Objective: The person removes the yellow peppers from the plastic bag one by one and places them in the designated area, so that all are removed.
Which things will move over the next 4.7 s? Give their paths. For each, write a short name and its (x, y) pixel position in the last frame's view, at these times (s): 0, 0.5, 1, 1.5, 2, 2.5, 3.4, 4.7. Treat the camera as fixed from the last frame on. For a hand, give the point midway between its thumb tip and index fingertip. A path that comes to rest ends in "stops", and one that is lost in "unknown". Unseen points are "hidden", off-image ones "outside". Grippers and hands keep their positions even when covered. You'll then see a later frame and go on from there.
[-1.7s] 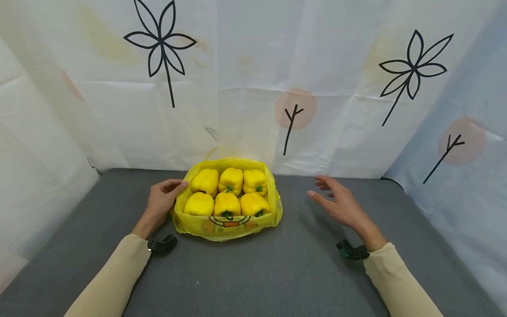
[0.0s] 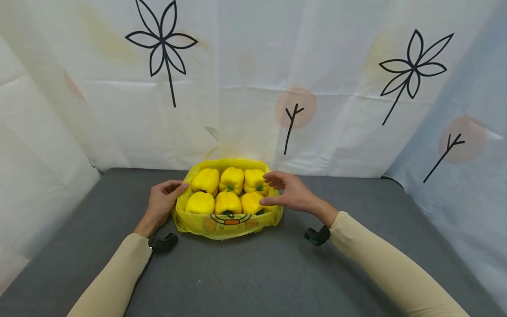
yellow bell pepper: (254, 203) (254, 203) (254, 203) (255, 205) (255, 206) (256, 206) (259, 195) (293, 174)
right hand: (261, 190) (255, 196) (254, 198) (252, 203) (253, 207) (253, 207) (259, 192) (294, 169)

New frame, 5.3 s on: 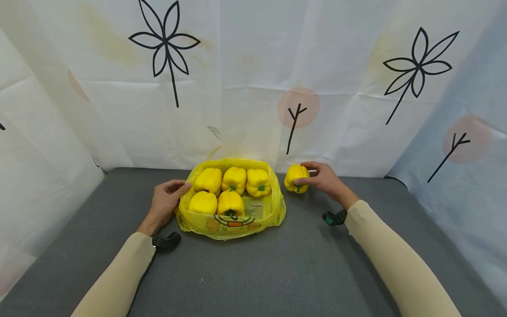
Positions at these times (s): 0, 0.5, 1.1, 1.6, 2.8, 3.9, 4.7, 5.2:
right hand: (297, 173) (297, 174) (296, 174) (296, 173) (301, 168) (261, 182) (245, 190) (238, 194)

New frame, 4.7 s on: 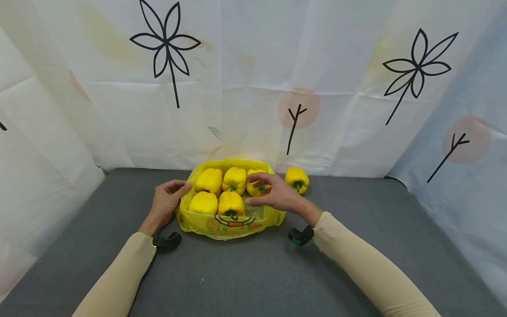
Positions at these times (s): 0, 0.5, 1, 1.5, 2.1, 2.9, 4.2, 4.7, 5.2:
yellow bell pepper: (231, 204) (231, 204) (231, 204) (231, 204) (230, 205) (230, 206) (231, 208) (233, 201) (240, 197)
right hand: (245, 190) (239, 194) (235, 196) (232, 196) (229, 198) (228, 202) (228, 206) (231, 198) (240, 192)

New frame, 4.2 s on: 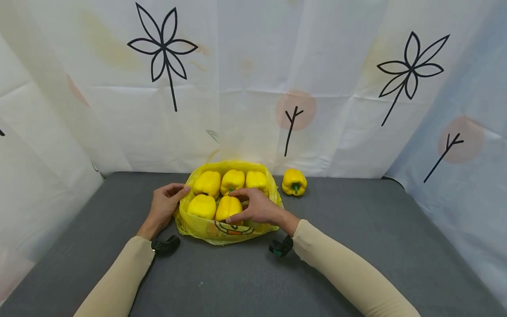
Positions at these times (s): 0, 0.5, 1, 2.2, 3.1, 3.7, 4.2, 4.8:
yellow bell pepper: (229, 210) (231, 203) (237, 199) (270, 185) (292, 181) (305, 179) (315, 177) (320, 177)
right hand: (226, 208) (229, 200) (238, 194) (270, 181) (292, 176) (305, 172) (315, 171) (322, 171)

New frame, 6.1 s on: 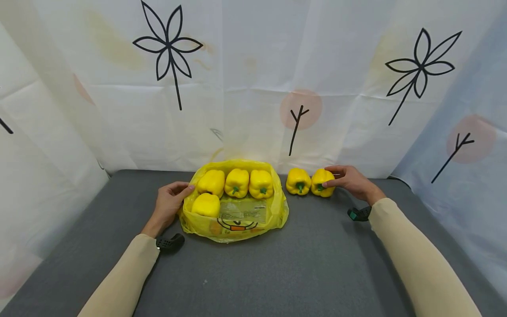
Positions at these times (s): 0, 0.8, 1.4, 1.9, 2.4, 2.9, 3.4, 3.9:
right hand: (323, 176) (320, 175) (320, 175) (323, 170) (328, 165) (324, 164) (316, 163) (303, 167)

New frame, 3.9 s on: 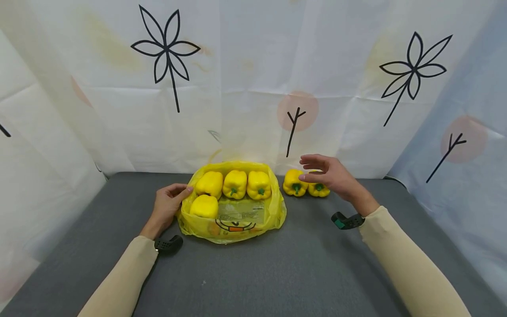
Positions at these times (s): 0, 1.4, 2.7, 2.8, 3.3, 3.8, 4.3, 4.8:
right hand: (300, 168) (263, 181) (232, 192) (230, 193) (220, 197) (212, 200) (209, 201) (207, 202)

